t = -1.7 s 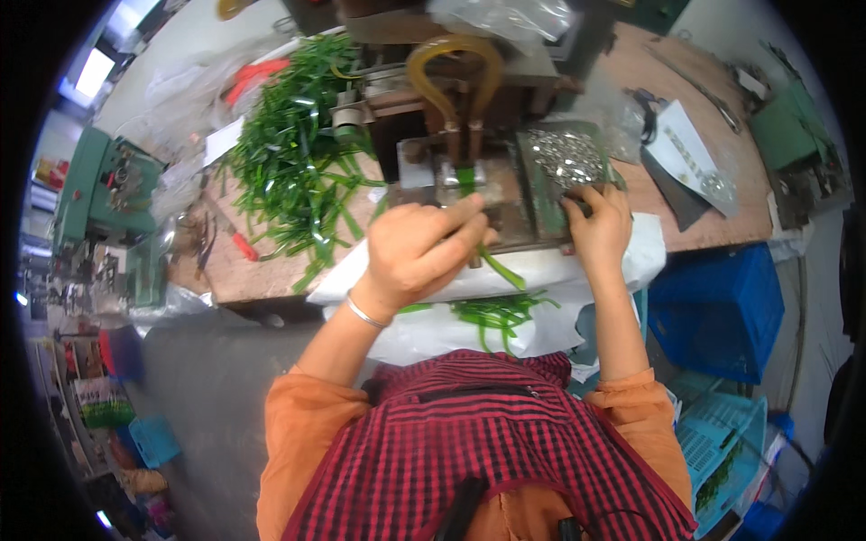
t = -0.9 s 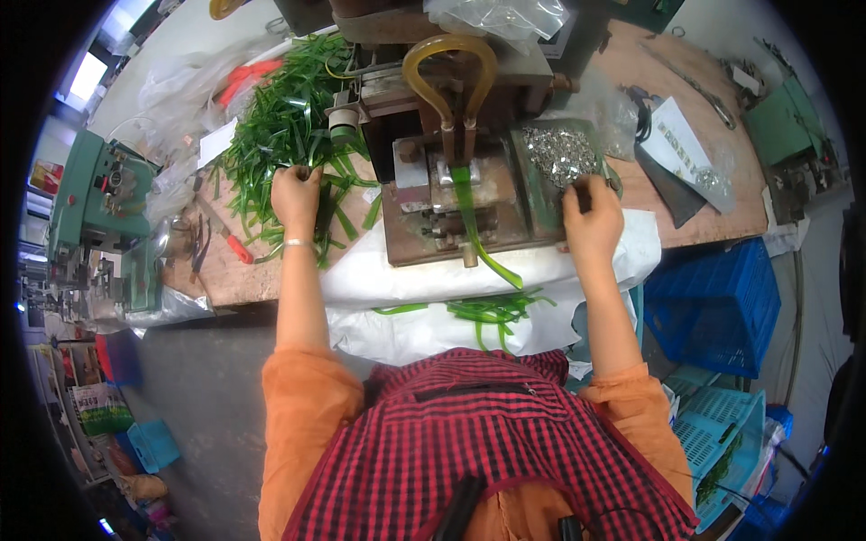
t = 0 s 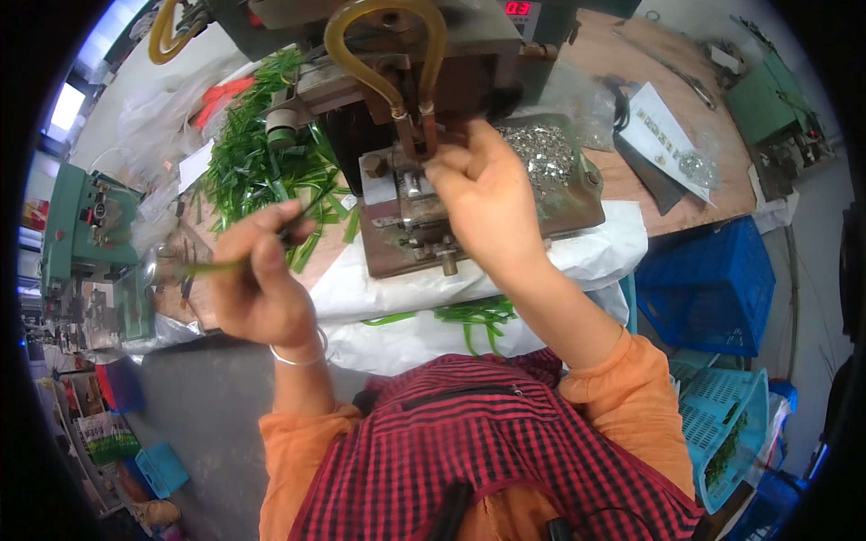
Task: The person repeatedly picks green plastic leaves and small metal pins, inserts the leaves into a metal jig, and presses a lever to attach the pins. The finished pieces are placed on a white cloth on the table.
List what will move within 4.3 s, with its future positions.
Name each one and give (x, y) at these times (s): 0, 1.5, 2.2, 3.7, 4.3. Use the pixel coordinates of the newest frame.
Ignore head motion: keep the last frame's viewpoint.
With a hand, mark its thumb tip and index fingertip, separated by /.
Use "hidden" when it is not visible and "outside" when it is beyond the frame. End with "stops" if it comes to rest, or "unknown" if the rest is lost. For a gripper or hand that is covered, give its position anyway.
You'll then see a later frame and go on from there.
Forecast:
green plastic leaf strip: (233, 264) (454, 249) (454, 249) hidden hidden
green plastic leaf strip: hidden hidden (308, 211) (453, 248) (453, 248)
left hand: (261, 238)/(278, 213) (281, 213)/(281, 203) (292, 211)/(293, 209) (274, 214)/(281, 197) (294, 196)/(295, 194)
right hand: (429, 178)/(434, 140) (591, 202)/(593, 191) (444, 163)/(459, 136) (548, 170)/(550, 160) (505, 171)/(513, 142)

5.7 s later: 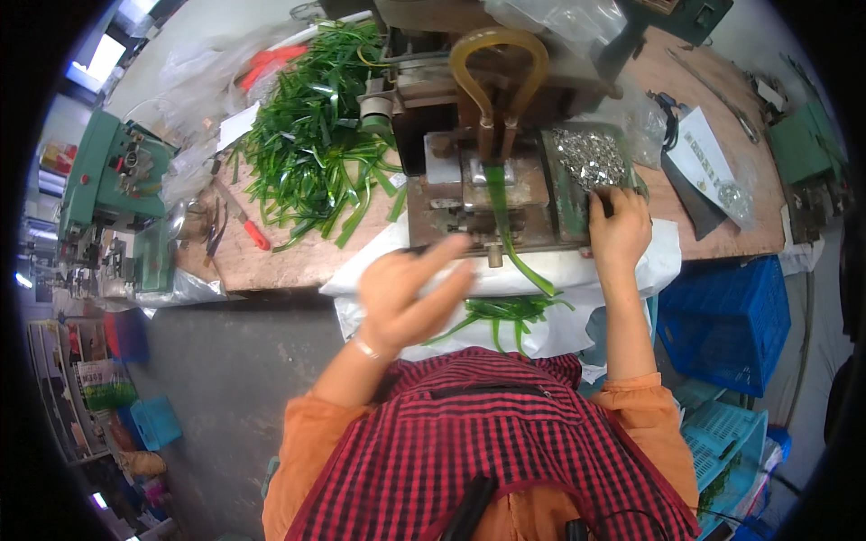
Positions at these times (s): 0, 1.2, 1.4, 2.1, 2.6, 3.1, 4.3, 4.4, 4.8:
green plastic leaf strip: hidden hidden (317, 177) (510, 263) (505, 241) (505, 241) hidden hidden hidden
green plastic leaf strip: hidden hidden hidden hidden hidden hidden (521, 262) (520, 263) (506, 242)
left hand: (448, 259)/(450, 249) (357, 174)/(352, 173) (341, 170)/(332, 161) (504, 233)/(506, 228) (337, 189)/(329, 177) (343, 152)/(339, 147) (508, 231)/(512, 225) (507, 234)/(512, 226) (347, 216)/(335, 213)
right hand: (597, 197)/(605, 194) (510, 153)/(528, 130) (502, 151)/(524, 118) (603, 201)/(608, 193) (605, 192)/(608, 185) (620, 212)/(620, 200) (603, 196)/(609, 184) (590, 198)/(597, 191) (601, 188)/(605, 180)

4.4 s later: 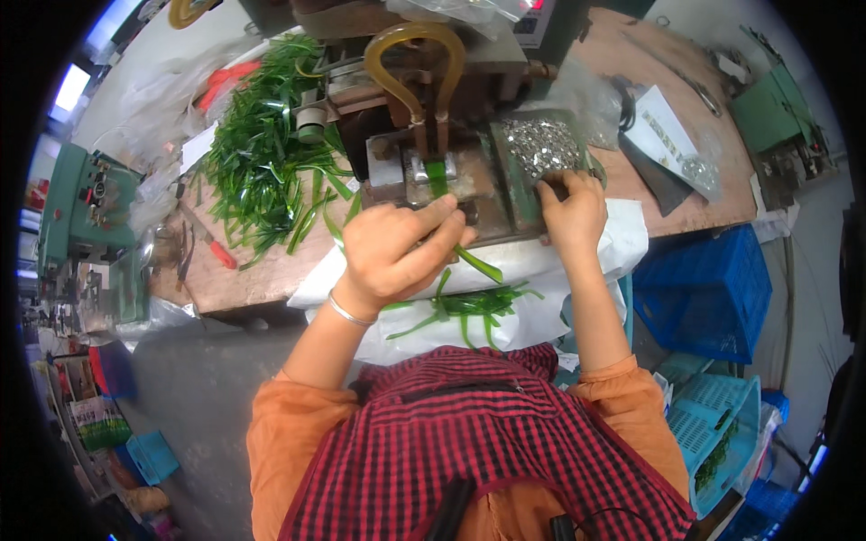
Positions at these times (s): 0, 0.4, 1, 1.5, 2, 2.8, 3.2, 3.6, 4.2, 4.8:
green plastic leaf strip: (467, 257) (450, 237) (450, 237) (450, 237) hidden hidden hidden hidden hidden hidden
green plastic leaf strip: hidden hidden hidden (267, 182) (464, 256) (450, 235) (450, 235) (450, 235) (419, 249) (254, 104)
green plastic leaf strip: hidden hidden hidden hidden hidden hidden hidden (319, 196) (394, 266) (234, 157)
left hand: (456, 230)/(457, 221) (296, 229)/(284, 227) (283, 210)/(274, 214) (281, 181)/(277, 176) (457, 235)/(454, 231) (308, 229)/(309, 223) (308, 189)/(315, 182) (305, 178)/(307, 169) (431, 266)/(439, 290) (302, 126)/(315, 127)
right hand: (544, 186)/(551, 178) (554, 174)/(558, 166) (587, 201)/(588, 190) (446, 149)/(461, 124) (544, 175)/(529, 149) (554, 184)/(559, 175) (572, 189)/(573, 182) (511, 162)/(514, 137) (436, 163)/(455, 120) (545, 160)/(550, 148)

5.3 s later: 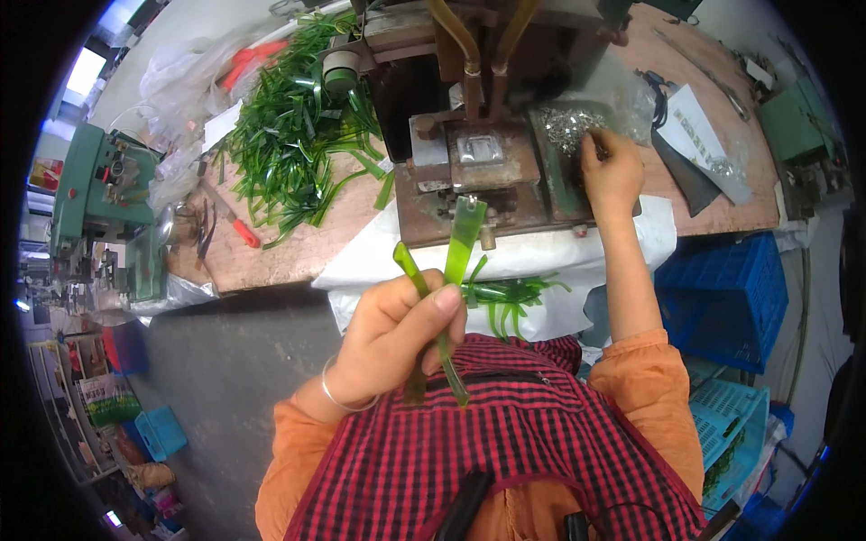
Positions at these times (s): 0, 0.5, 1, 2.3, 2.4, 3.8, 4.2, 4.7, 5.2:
green plastic leaf strip: (457, 264) (454, 254) (285, 128) (487, 251) (493, 242) (460, 284) (475, 292) hidden hidden
green plastic leaf strip: (414, 275) (416, 273) (264, 199) (455, 280) (444, 278) (364, 261) (355, 233) (497, 256) (508, 238)
left hand: (447, 284)/(455, 333) (447, 278)/(452, 323) (328, 150)/(344, 142) (480, 297)/(488, 322) (473, 294)/(481, 319) (414, 284)/(455, 262) (366, 210)/(398, 208) (513, 230)/(521, 202) (517, 211)/(523, 194)
right hand: (592, 139)/(593, 132) (598, 138)/(600, 132) (519, 126)/(518, 112) (495, 257)/(488, 247) (493, 259)/(488, 250) (492, 310)/(490, 297) (476, 308)/(482, 288) (581, 178)/(595, 172) (592, 148)/(599, 146)

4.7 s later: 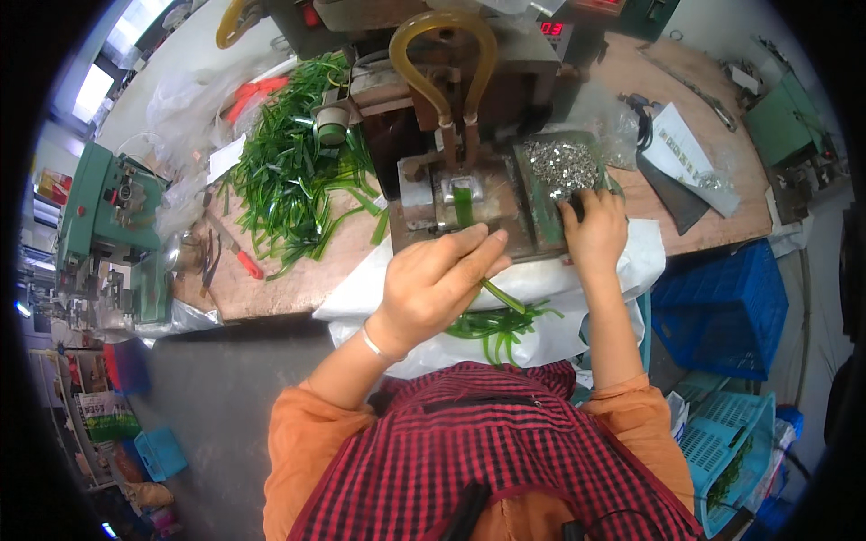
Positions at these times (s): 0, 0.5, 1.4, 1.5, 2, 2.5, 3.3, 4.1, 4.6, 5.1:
green plastic leaf strip: (487, 285) (498, 268) (479, 254) (479, 254) (479, 254) hidden hidden hidden hidden hidden
green plastic leaf strip: hidden hidden hidden hidden (351, 210) (455, 215) (476, 249) (476, 249) (476, 249) hidden
green plastic leaf strip: hidden hidden hidden hidden hidden hidden hidden hidden (325, 184) (492, 272)
left hand: (496, 261)/(500, 235) (500, 243)/(503, 228) (338, 201)/(336, 197) (336, 200)/(332, 194) (332, 191)/(332, 186) (463, 260)/(458, 244) (396, 296)/(392, 284) (341, 183)/(338, 176) (306, 181)/(301, 170) (481, 243)/(481, 240)
right hand: (567, 206)/(581, 199) (577, 175)/(583, 173) (602, 205)/(603, 195) (617, 224)/(619, 214) (484, 171)/(495, 148) (486, 192)/(502, 137) (571, 209)/(577, 203) (584, 212)/(585, 198) (470, 169)/(486, 142) (607, 167)/(621, 143)

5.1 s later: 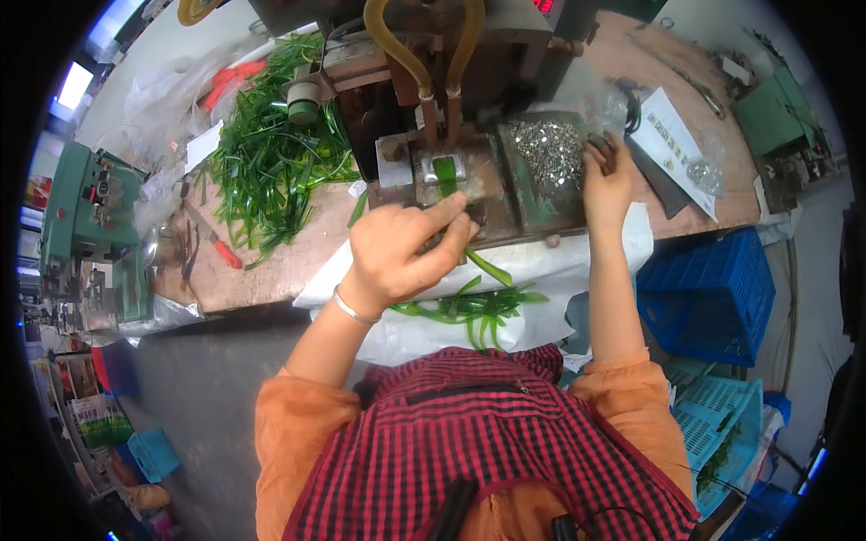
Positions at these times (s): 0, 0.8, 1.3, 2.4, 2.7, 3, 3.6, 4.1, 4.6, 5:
green plastic leaf strip: (474, 257) (459, 238) (459, 238) hidden hidden hidden hidden hidden hidden hidden
green plastic leaf strip: hidden hidden hidden (474, 261) (471, 252) (459, 239) (459, 239) (459, 239) hidden hidden
green plastic leaf strip: hidden hidden hidden hidden hidden hidden hidden (312, 239) (242, 175) (337, 211)
left hand: (461, 227)/(461, 223) (320, 162)/(312, 158) (289, 171)/(287, 164) (464, 235)/(468, 232) (434, 241)/(442, 231) (299, 172)/(296, 168) (268, 185)/(265, 187) (336, 223)/(339, 210) (272, 149)/(274, 142) (371, 181)/(367, 174)
right hand: (591, 148)/(606, 125) (551, 165)/(556, 160) (583, 198)/(585, 188) (571, 148)/(585, 130) (510, 114)/(533, 113) (504, 112)/(522, 108) (553, 188)/(563, 184) (570, 178)/(571, 166) (443, 156)/(460, 122) (454, 178)/(472, 114)

